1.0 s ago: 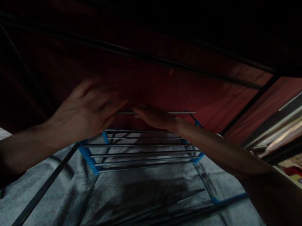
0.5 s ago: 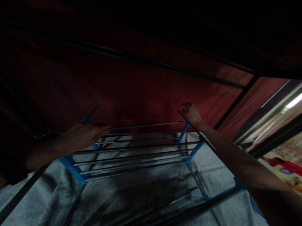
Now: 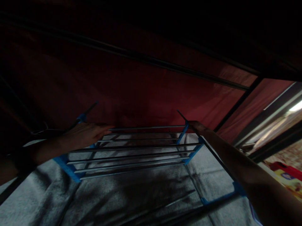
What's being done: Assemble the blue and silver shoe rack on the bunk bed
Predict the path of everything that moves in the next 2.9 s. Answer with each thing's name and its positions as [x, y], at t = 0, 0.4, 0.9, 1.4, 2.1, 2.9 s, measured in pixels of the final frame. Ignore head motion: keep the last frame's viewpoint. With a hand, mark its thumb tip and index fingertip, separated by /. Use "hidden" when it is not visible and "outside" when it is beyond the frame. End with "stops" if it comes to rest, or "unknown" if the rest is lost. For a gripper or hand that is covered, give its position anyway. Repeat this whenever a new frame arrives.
right hand: [185, 123]/[188, 124] [186, 123]/[187, 124] [185, 123]/[186, 124] [178, 121]/[177, 116] [145, 128]/[141, 126] [146, 129]/[142, 127]

